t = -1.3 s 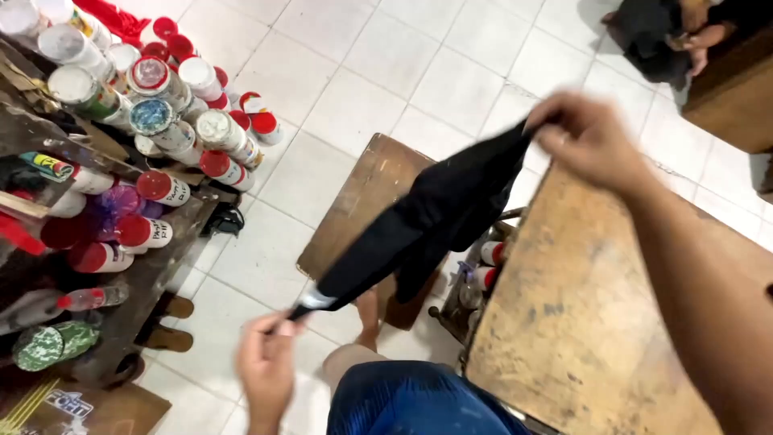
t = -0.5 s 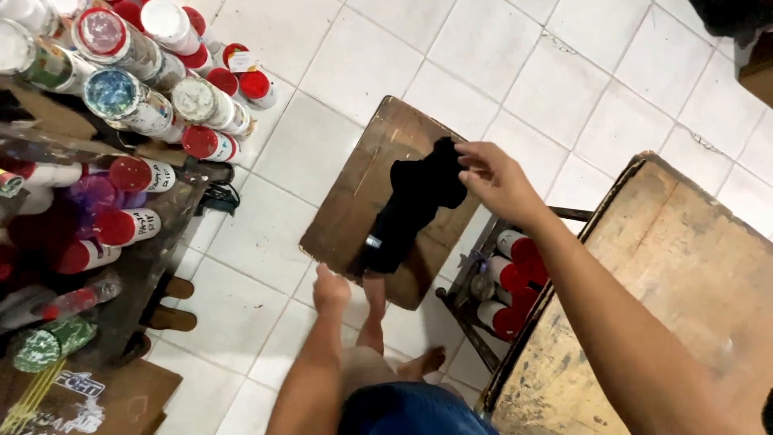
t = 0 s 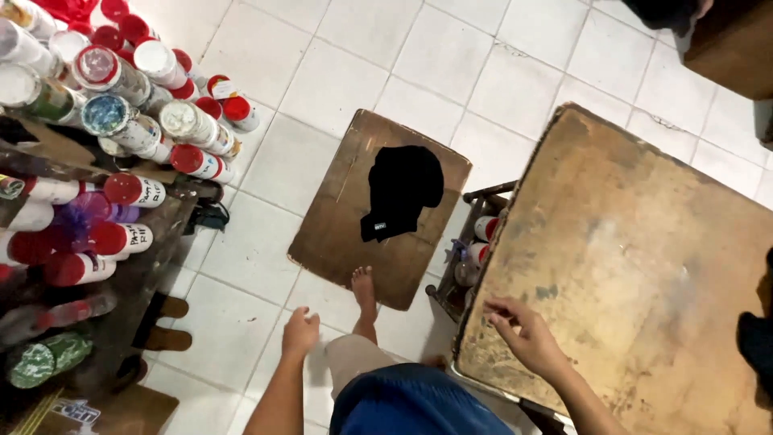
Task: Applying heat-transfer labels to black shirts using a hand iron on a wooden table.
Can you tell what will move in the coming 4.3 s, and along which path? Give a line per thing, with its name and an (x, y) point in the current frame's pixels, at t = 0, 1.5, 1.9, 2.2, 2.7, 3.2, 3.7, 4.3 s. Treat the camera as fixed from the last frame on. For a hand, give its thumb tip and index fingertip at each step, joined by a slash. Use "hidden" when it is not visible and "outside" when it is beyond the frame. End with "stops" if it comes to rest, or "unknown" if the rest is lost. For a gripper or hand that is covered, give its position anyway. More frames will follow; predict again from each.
right hand: (490, 315)/(483, 300) outside outside outside outside outside outside outside

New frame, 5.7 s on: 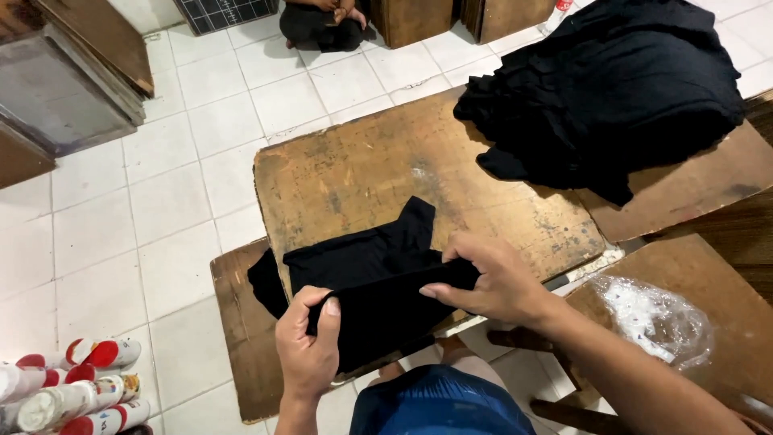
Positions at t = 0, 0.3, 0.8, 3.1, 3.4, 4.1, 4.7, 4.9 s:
black shirt: (374, 294) (377, 292) (453, 218) (464, 165) (420, 185) (427, 186) (423, 176) (424, 177)
left hand: (333, 300)/(340, 305) (325, 300)/(333, 303) (384, 282)/(366, 281) (291, 195)/(258, 249) (413, 340)/(414, 330) (392, 287)/(389, 291) (380, 286)/(378, 289) (387, 287)/(385, 289)
right hand: (426, 290)/(453, 278) (462, 273)/(455, 266) (584, 108)/(548, 91) unknown

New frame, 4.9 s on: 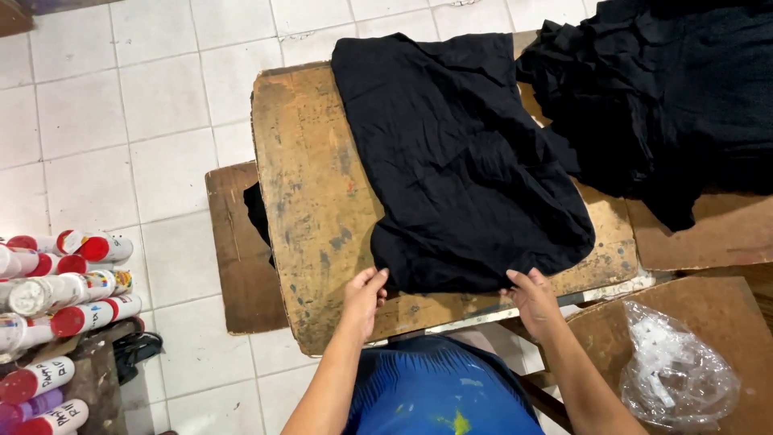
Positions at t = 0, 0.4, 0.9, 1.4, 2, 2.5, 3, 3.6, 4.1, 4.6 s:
black shirt: (459, 169) (456, 170) (462, 166) (457, 159) (458, 165) (459, 171) (456, 175) (456, 170) (448, 137) (517, 34)
left hand: (387, 272)/(384, 271) (369, 286)/(368, 286) (393, 286)/(393, 286) (399, 270)/(394, 256) (341, 274)/(341, 282) (352, 267)/(358, 261) (343, 275)/(325, 246) (356, 309)/(342, 300) (323, 140)/(320, 133) (251, 75)/(262, 101)
right hand: (506, 271)/(508, 261) (509, 279)/(535, 271) (426, 256)/(426, 251) (425, 253)/(423, 255) (530, 286)/(536, 281) (505, 273)/(514, 267) (499, 291)/(500, 282) (504, 273)/(514, 280) (568, 134)/(575, 142) (751, 113)/(725, 86)

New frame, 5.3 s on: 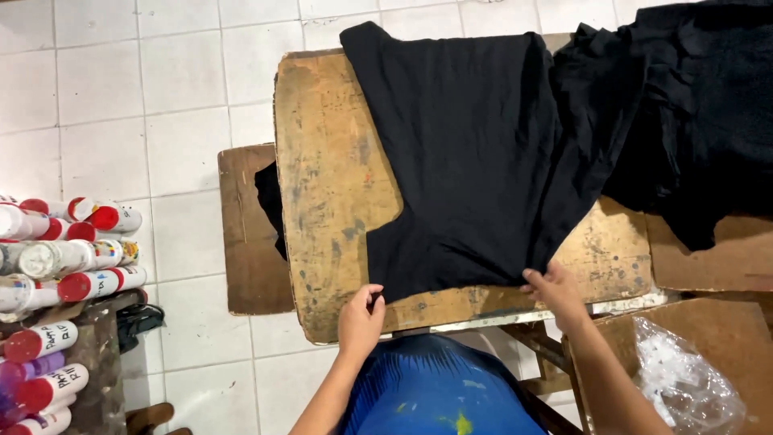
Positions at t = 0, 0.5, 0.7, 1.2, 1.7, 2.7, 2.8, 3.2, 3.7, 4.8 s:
black shirt: (483, 163) (483, 151) (482, 145) (481, 142) (483, 150) stops
left hand: (381, 300)/(383, 288) (371, 237)/(376, 219) (377, 235)/(383, 226) (362, 230)/(365, 222) (410, 248)/(402, 217) (431, 304)/(447, 266) (433, 305)/(448, 268) (439, 307)/(457, 274) (442, 279)/(449, 248) (440, 262)/(432, 221)
right hand: (526, 271)/(530, 269) (450, 232)/(438, 213) (420, 210)/(411, 203) (419, 205)/(418, 197) (422, 227)/(414, 213) (529, 276)/(543, 260) (535, 269)/(547, 270) (520, 267)/(524, 272) (516, 261)/(533, 259) (518, 265)/(527, 264)

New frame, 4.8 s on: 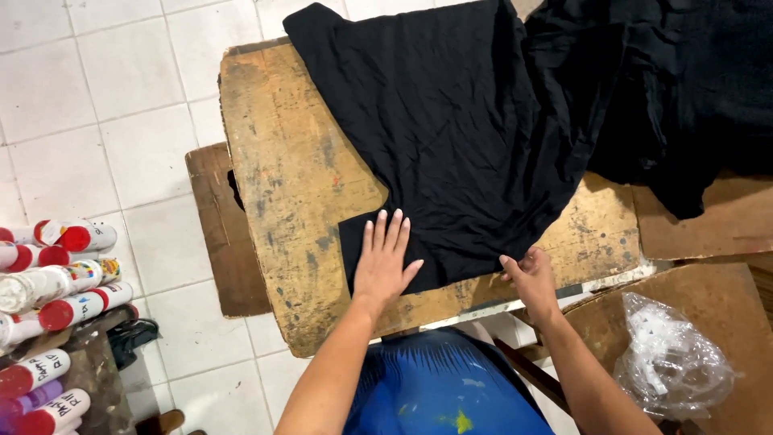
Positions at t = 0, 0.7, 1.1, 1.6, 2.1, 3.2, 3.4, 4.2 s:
electric hand iron: hidden hidden hidden outside outside (604, 398) (463, 315) (380, 264)
left hand: (423, 265)/(409, 223) (426, 312)/(435, 268) (415, 336)/(434, 303) (371, 346)/(364, 309) (373, 330)/(357, 299) (345, 313)/(319, 280) (342, 297)/(319, 260) (347, 302)/(318, 257)
right hand: (503, 258)/(513, 255) (503, 258)/(516, 254) (507, 265)/(525, 257) (544, 423)/(541, 433) outside (631, 406)/(609, 417) (468, 319)/(464, 337) (360, 264)/(381, 281)

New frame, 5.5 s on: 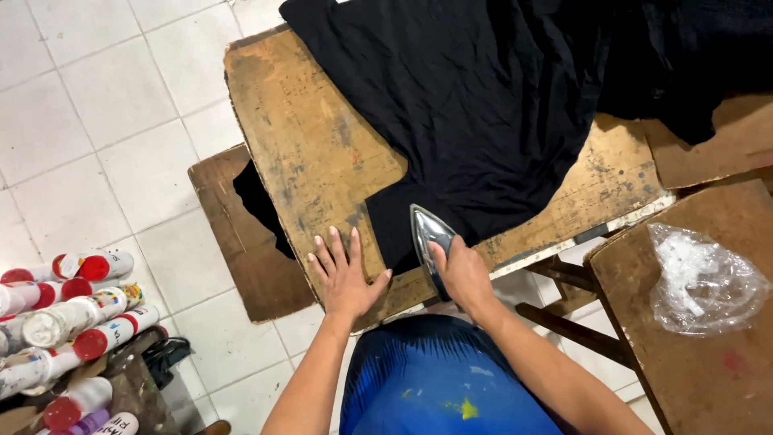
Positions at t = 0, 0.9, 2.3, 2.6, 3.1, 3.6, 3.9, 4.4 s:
electric hand iron: (436, 248) (444, 247) (451, 275) (453, 278) (471, 304) (726, 386) outside (741, 355)
left hand: (392, 272)/(354, 231) (391, 271)/(354, 230) (392, 272)/(354, 231) (391, 274)/(354, 231) (374, 292)/(351, 253) (406, 298)/(369, 275) (414, 301)/(375, 277) (408, 299)/(379, 273)
right hand: (432, 248)/(452, 258) (439, 239)/(456, 255) (438, 291)/(455, 283) (439, 294)/(456, 288) (473, 319)/(489, 317) outside/(770, 423) outside (761, 386)/(741, 374)

